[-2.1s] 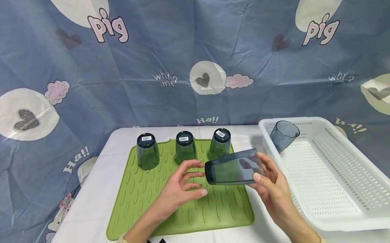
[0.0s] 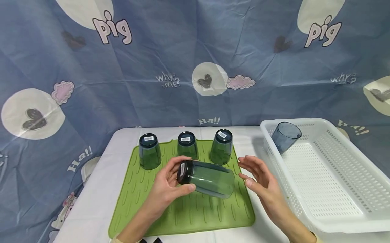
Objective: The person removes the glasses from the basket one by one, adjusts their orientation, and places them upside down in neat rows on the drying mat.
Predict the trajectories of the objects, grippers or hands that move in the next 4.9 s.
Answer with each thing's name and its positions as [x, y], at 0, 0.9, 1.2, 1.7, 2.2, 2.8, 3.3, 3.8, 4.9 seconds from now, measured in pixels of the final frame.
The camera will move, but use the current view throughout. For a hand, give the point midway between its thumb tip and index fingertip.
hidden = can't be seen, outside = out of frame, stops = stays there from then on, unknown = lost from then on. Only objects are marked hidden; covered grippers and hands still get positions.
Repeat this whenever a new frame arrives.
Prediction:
translucent dark blue glass: [207, 178] [171, 174] [166, 171] [154, 176] [142, 184] [140, 189] stops
left hand: [187, 172] [162, 164] [158, 162] [149, 164] [139, 173] [136, 177] [135, 176] [136, 167] [183, 169]

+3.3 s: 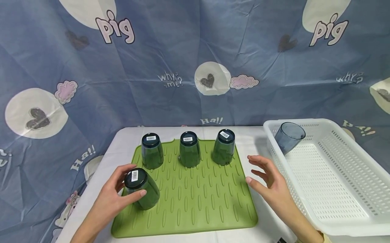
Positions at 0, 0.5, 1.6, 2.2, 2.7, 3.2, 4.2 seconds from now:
left hand: [137, 176] [138, 167] [185, 170] [192, 176] [194, 178] [195, 179] [196, 182]

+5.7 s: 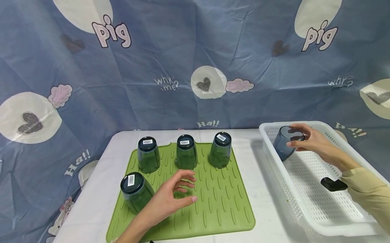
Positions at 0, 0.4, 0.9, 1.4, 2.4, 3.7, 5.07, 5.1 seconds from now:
translucent dark blue glass: [288, 142] [292, 141] [299, 139] [307, 134] [299, 146] [252, 165] [224, 182] [224, 182]
left hand: [193, 186] [193, 185] [193, 185] [193, 185] [192, 186] [194, 178] [203, 184] [203, 184]
right hand: [284, 135] [291, 133] [300, 129] [310, 126] [312, 142] [267, 161] [238, 179] [238, 179]

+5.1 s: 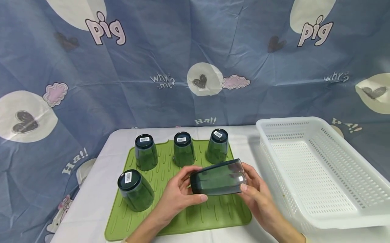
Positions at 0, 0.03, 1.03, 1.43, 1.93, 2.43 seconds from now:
translucent dark blue glass: [219, 178] [218, 178] [196, 183] [187, 180] [182, 185] hidden
left hand: [200, 181] [199, 181] [182, 172] [178, 171] [179, 176] unknown
right hand: [234, 175] [234, 175] [245, 165] [248, 162] [248, 162] unknown

